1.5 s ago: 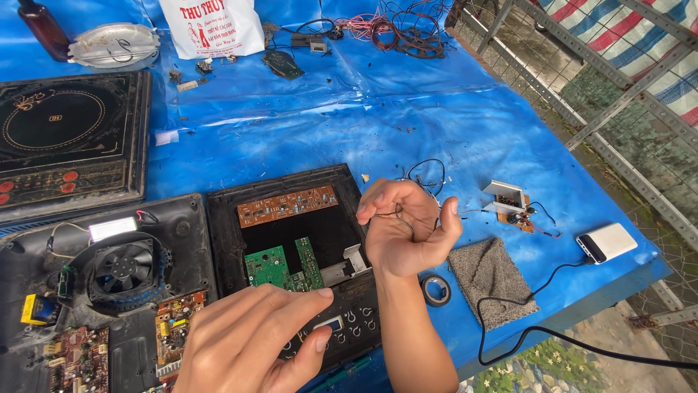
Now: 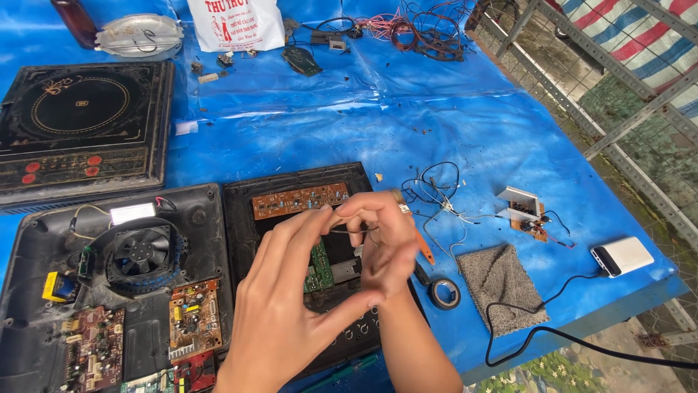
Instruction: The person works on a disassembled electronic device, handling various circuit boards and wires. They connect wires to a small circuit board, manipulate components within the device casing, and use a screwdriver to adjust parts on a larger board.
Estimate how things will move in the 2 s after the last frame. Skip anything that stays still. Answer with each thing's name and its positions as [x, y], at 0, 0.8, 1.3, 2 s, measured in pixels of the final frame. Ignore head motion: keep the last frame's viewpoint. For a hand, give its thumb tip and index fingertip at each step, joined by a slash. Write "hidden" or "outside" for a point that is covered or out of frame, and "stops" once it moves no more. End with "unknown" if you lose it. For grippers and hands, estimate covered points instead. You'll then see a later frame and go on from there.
thin gray wire: [360, 229] [343, 229] [337, 226] [342, 222]
left hand: [378, 289]/[328, 211] [345, 283]/[314, 222] [328, 276]/[302, 228] [323, 268]/[295, 207]
right hand: [410, 246]/[343, 212] [363, 213]/[351, 210] [352, 218]/[346, 213] [358, 213]/[345, 200]

